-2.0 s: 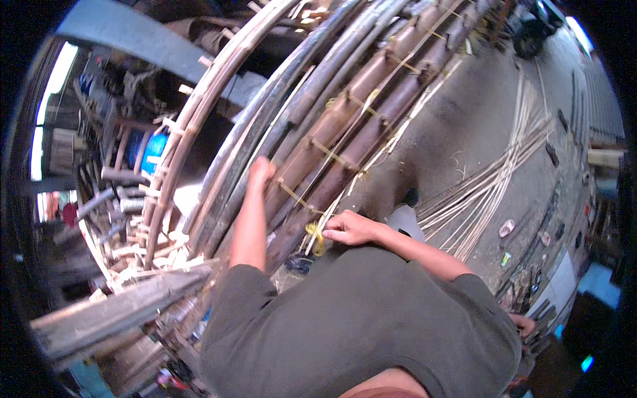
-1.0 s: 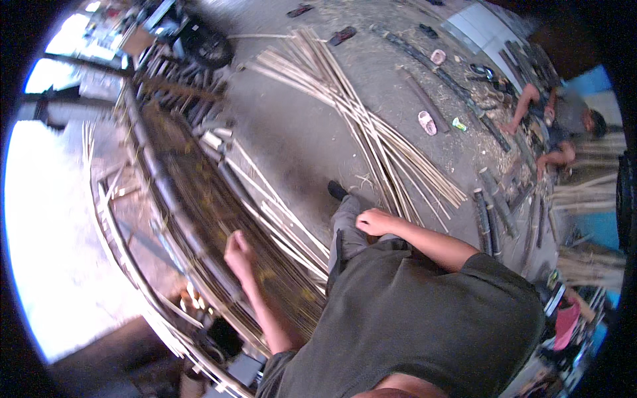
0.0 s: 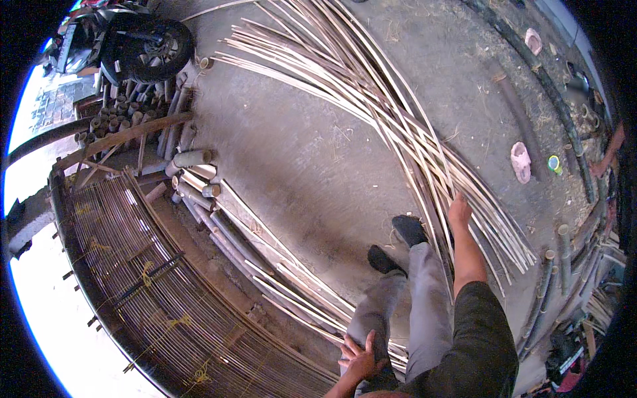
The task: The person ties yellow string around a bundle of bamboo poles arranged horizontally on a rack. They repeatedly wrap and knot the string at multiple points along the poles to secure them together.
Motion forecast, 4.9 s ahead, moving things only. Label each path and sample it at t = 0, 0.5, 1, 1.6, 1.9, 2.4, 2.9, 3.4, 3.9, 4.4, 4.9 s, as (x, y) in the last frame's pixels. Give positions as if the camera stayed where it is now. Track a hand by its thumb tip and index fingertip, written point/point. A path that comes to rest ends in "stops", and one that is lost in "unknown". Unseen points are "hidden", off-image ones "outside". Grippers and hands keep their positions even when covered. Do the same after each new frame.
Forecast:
long thin bamboo strip: (426, 134) outside (66, 367) (205, 380) (188, 371) (95, 344) (85, 298) (77, 292) (73, 290) (74, 265) (75, 273)
yellow string: hidden hidden hidden (76, 278) (76, 278) (76, 278) (76, 278) (60, 240) (66, 255) (60, 238) (62, 242)
left hand: (388, 360)/(372, 331) (386, 336)/(367, 314) outside outside outside (74, 296)/(79, 295) (75, 248)/(79, 247) (71, 236)/(76, 237) (70, 239)/(76, 238) (71, 254)/(75, 251) (68, 201)/(71, 206)
right hand: (455, 202)/(461, 198) (499, 208)/(503, 203) (81, 368)/(92, 374) outside (172, 376)/(181, 376) (73, 244)/(80, 248) (78, 201)/(83, 205) (64, 214)/(66, 220) (67, 263)/(73, 254) (62, 231)/(64, 220) (57, 176)/(59, 179)

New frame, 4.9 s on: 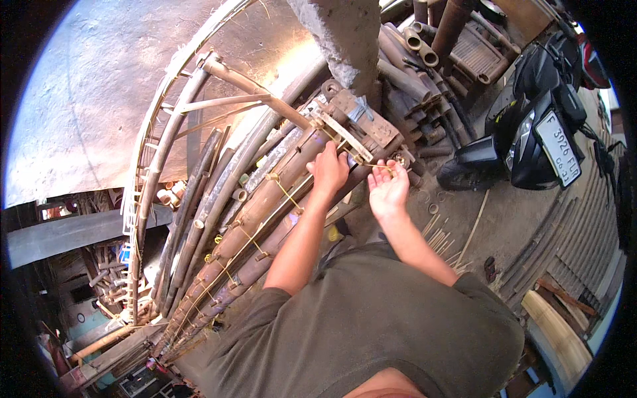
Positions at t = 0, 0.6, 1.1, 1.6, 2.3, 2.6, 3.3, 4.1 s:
long thin bamboo strip: (257, 235) (264, 227) (227, 260) stops
yellow string: (360, 162) (315, 177) (341, 152) (358, 118) stops
yellow string: (252, 240) (252, 240) (252, 240) (252, 245) (261, 252) (253, 240) (224, 271) (224, 271)
yellow string: (226, 272) (226, 272) (226, 272) (226, 272) (226, 272) (202, 272) (157, 270) (225, 271)
left hand: (344, 154)/(336, 151) (339, 150)/(340, 149) (301, 108)/(296, 106) (249, 235)/(247, 230) (252, 229)/(257, 227) (217, 189)/(224, 187) (233, 255)/(233, 248) (207, 224)/(209, 220)
right hand: (392, 162)/(384, 163) (320, 164)/(339, 167) (360, 203)/(369, 205) (281, 252)/(276, 256) (268, 283)/(283, 280) (271, 278)/(280, 276) (186, 270)/(195, 266) (239, 307)/(243, 301)

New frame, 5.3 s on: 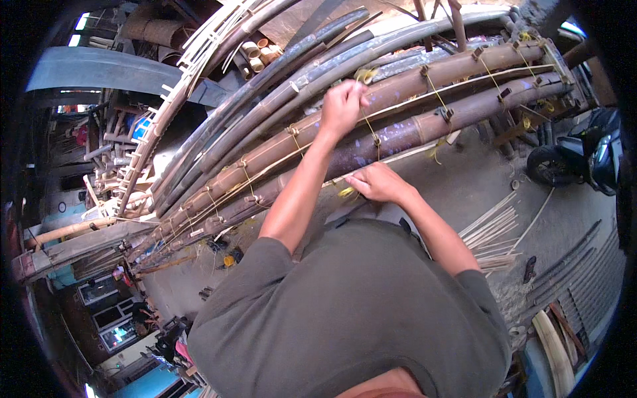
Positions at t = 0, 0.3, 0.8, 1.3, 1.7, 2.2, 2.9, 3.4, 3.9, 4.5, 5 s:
yellow string: (298, 145) (307, 142) (325, 136) (270, 179) (297, 153) stops
yellow string: (249, 180) (249, 180) (249, 180) (248, 184) (248, 186) (247, 190) (252, 193) (254, 178) stops
yellow string: (214, 204) (214, 204) (214, 204) (214, 204) (214, 204) (214, 204) (214, 204) (192, 206) (173, 207) (219, 216) (218, 204)
left hand: (357, 87)/(363, 92) (343, 70)/(343, 70) (302, 154)/(298, 143) (299, 146)/(301, 145) (287, 94)/(291, 96) (253, 179)/(252, 169) (253, 173)/(258, 170) (239, 138)/(243, 138) (224, 201)/(223, 192) (209, 189)/(216, 189) (196, 172)/(199, 169)
right hand: (355, 185)/(367, 188) (358, 183)/(368, 181) (300, 159)/(291, 159) (274, 177)/(291, 184) (301, 204)/(308, 193) (274, 198)/(267, 197) (252, 233)/(265, 231) (230, 249)/(236, 240) (182, 200)/(191, 197) (224, 243)/(233, 244) (205, 252)/(207, 248)

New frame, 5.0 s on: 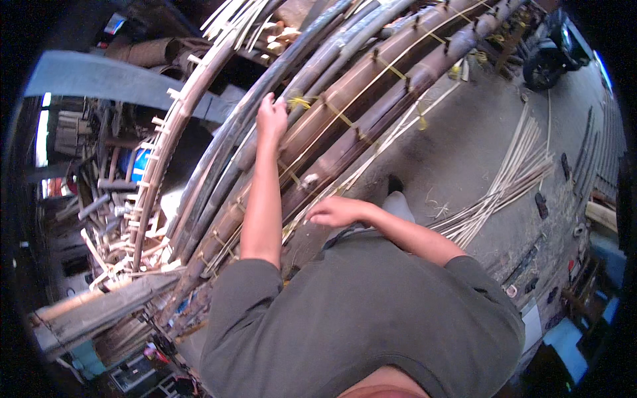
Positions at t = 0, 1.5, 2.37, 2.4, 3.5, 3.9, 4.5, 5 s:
yellow string: hidden hidden (231, 251) (242, 252) (244, 223) stops
yellow string: hidden (220, 246) hidden hidden (202, 282) (200, 260) (231, 248) (224, 251)
yellow string: hidden (210, 271) (210, 271) (210, 271) (210, 271) (210, 271) (210, 271) (176, 279)
left hand: (281, 101)/(279, 103) (254, 138)/(253, 134) (250, 217)/(255, 214) (251, 215)/(255, 212) (231, 245)/(232, 238) (232, 243)/(236, 240) (210, 204)/(213, 203) (224, 266)/(221, 258)
right hand: (316, 216)/(312, 213) (306, 231)/(301, 224) (223, 248)/(238, 247) (236, 254)/(250, 251) (189, 254)/(199, 249) (230, 289)/(243, 287) (258, 279)/(257, 272) (185, 275)/(192, 275)

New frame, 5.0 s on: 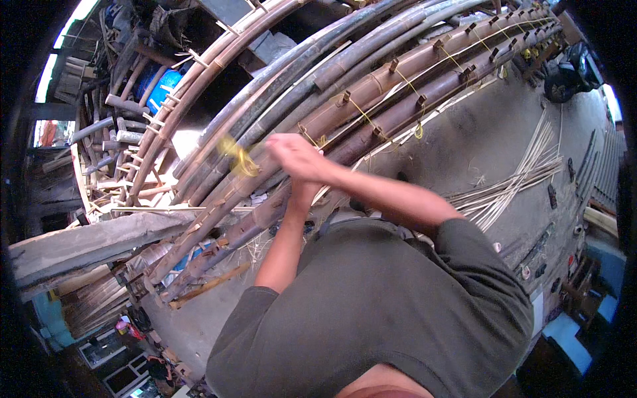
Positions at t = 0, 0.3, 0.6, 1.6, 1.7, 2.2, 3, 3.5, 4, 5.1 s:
long thin bamboo strip: hidden hidden hidden hidden hidden (502, 199) (565, 188) (590, 83) (478, 36) (561, 26)
yellow string: (242, 157) (290, 161) (295, 182) hidden hidden hidden hidden hidden hidden hidden
left hand: (322, 156)/(317, 147) (317, 149)/(318, 150) (313, 133)/(318, 135) (497, 173)/(498, 168) (492, 198)/(493, 192) (474, 216)/(479, 208) (505, 162)/(497, 160) (548, 100)/(544, 92) (461, 51)/(451, 61) (549, 20)/(546, 18)
right hand: (284, 137)/(286, 148) (276, 122)/(289, 132) (322, 198)/(331, 198) (486, 185)/(482, 185) (490, 196)/(487, 196) (485, 216)/(484, 218) (543, 205)/(542, 209) (574, 77)/(571, 73) (517, 57)/(510, 56) (570, 74)/(568, 74)

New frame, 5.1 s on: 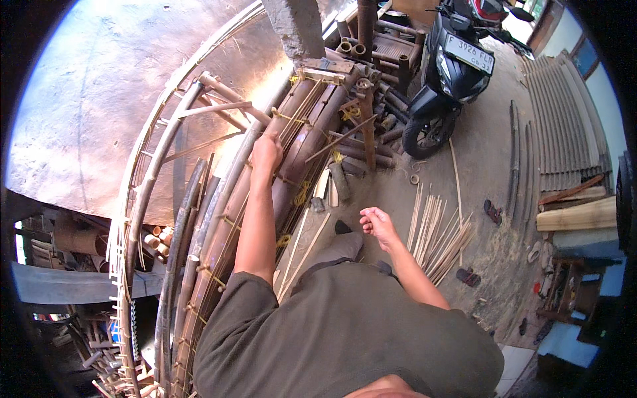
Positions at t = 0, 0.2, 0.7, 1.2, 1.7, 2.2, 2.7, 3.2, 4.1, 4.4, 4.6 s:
long thin bamboo strip: (239, 221) (243, 198) (255, 177) (254, 177) (247, 173) (247, 173) (277, 126) (281, 117) (224, 242) stops
yellow string: (323, 88) (323, 88) (323, 88) (323, 88) (323, 88) (323, 88) (274, 109) (330, 88) (320, 80) stops
yellow string: (297, 121) (297, 121) (296, 160) (265, 177) (292, 145) (293, 118) stops
yellow string: (286, 182) (286, 182) (286, 182) (286, 182) (286, 182) (286, 182) (286, 182) (286, 182) (275, 212) (198, 233) (271, 188)
left hand: (278, 142)/(276, 138) (285, 134)/(285, 133) (295, 135)/(290, 133) (294, 136)/(293, 135) (253, 118)/(254, 124) (249, 122)/(247, 124) (320, 100)/(313, 99) (316, 94)/(316, 96) (261, 186)/(257, 183) (266, 179)/(265, 182) (264, 176)/(267, 180)
right hand: (367, 214)/(361, 217) (362, 187)/(358, 192) (318, 117)/(312, 122) (261, 117)/(270, 128) (334, 156)/(339, 155) (352, 125)/(345, 127) (296, 82)/(297, 89) (343, 103)/(351, 108) (296, 177)/(289, 186) (209, 192)/(210, 193) (226, 165)/(239, 166)

